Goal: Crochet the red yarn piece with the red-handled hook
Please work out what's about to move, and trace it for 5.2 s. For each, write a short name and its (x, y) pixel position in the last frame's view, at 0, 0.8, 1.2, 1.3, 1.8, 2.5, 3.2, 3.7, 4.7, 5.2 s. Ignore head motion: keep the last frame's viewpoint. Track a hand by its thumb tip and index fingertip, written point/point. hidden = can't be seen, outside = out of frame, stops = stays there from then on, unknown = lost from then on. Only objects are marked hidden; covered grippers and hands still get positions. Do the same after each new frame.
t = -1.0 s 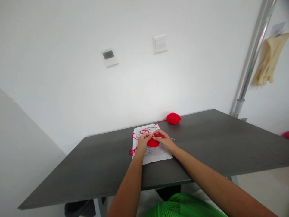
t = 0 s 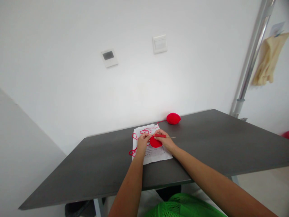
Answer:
red crochet piece: (155, 142) (154, 143) (152, 141) (153, 141) (156, 142) (157, 141) (155, 142) (160, 136) (155, 144) (155, 145)
red-handled crochet hook: (163, 136) (158, 137) (159, 138) (160, 137) (163, 136) (165, 135) (163, 133) (169, 131) (161, 136) (160, 137)
left hand: (152, 135)/(151, 136) (151, 136)/(150, 137) (150, 134)/(149, 135) (151, 134)/(149, 135) (152, 135)/(152, 136) (153, 134)/(151, 135) (151, 134)/(150, 136) (144, 132)/(144, 135) (144, 129)/(149, 131) (140, 130)/(144, 129)
right hand: (154, 137)/(156, 135) (154, 140)/(151, 138) (152, 137)/(152, 138) (152, 135)/(153, 137) (154, 136)/(155, 135) (155, 135)/(155, 134) (154, 136)/(154, 135) (159, 130)/(161, 130) (152, 138)/(152, 137) (153, 139)/(153, 139)

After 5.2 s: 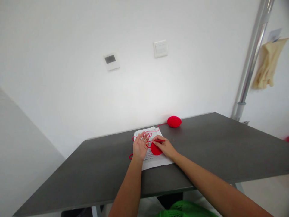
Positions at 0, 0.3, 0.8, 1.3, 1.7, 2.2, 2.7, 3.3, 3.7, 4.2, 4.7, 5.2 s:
red-handled crochet hook: (160, 140) (157, 145) (158, 141) (161, 141) (160, 142) (160, 143) (160, 142) (161, 140) (162, 141) (161, 144) (163, 139) (166, 137)
left hand: (140, 133)/(145, 132) (144, 134)/(147, 130) (150, 136)/(149, 133) (150, 138)/(153, 141) (152, 140)/(155, 139) (153, 141)/(156, 140) (151, 138)/(155, 140) (151, 141)/(153, 139) (153, 142)/(154, 138) (155, 143)/(156, 140) (153, 142)/(154, 138) (154, 140)/(153, 136)
right hand: (154, 143)/(153, 143) (152, 146)/(151, 147) (154, 141)/(153, 143) (155, 139)/(154, 140) (154, 140)/(152, 142) (154, 141)/(152, 142) (153, 138)/(151, 141) (153, 137)/(152, 141) (154, 139)/(153, 141) (155, 142)/(151, 143) (156, 139)/(152, 140) (156, 137)/(154, 138)

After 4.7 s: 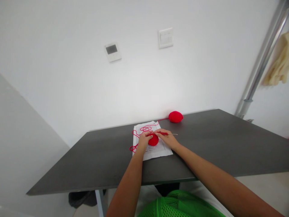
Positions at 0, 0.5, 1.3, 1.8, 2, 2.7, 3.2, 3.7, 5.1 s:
red-handled crochet hook: (164, 134) (166, 132) (167, 131) (167, 131) (168, 131) (170, 129) stops
right hand: (156, 133)/(153, 134) (157, 132)/(155, 132) (158, 131)/(156, 132) (157, 133)/(155, 134) (158, 132)/(157, 134) (161, 131)/(161, 133) (162, 131)/(161, 133) (160, 130)/(159, 132) (161, 130)/(159, 131)

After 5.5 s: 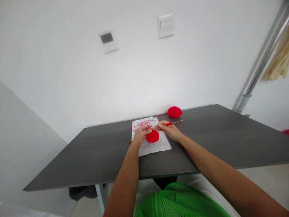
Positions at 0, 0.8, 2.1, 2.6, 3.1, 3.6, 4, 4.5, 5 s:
red-handled crochet hook: (168, 124) (168, 125) (168, 126) (168, 125) (169, 124) (169, 124) (170, 125) (168, 127) (162, 132)
right hand: (159, 125)/(157, 126) (159, 129)/(158, 130) (157, 129)/(155, 128) (158, 127)/(155, 127) (159, 126)/(157, 126) (159, 128)/(158, 127) (160, 129)/(158, 129) (158, 129)/(156, 130) (156, 132)/(152, 133)

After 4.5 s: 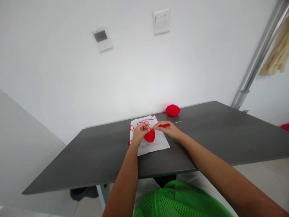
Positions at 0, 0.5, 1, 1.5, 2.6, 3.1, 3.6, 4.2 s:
red-handled crochet hook: (166, 125) (160, 131) (160, 132) (158, 134) (159, 131) (159, 130) (160, 130) (162, 128)
right hand: (156, 129)/(154, 130) (154, 132)/(150, 133) (154, 132)/(149, 130) (152, 133)/(147, 131) (152, 130)/(150, 130) (153, 129)/(150, 129) (154, 130)/(151, 131) (154, 129)/(153, 130)

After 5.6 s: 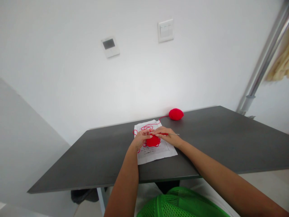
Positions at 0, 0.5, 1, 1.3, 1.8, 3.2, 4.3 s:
red crochet piece: (153, 141) (154, 141) (153, 140) (152, 137) (152, 139) (150, 140) (147, 140)
red-handled crochet hook: (164, 134) (164, 135) (164, 138) (160, 141) (164, 138) (165, 135) (167, 131)
left hand: (153, 137)/(155, 131) (155, 136)/(155, 128) (155, 135)/(154, 126) (154, 132)/(152, 124) (153, 134)/(155, 128) (153, 135)/(152, 124) (150, 134)/(151, 122)

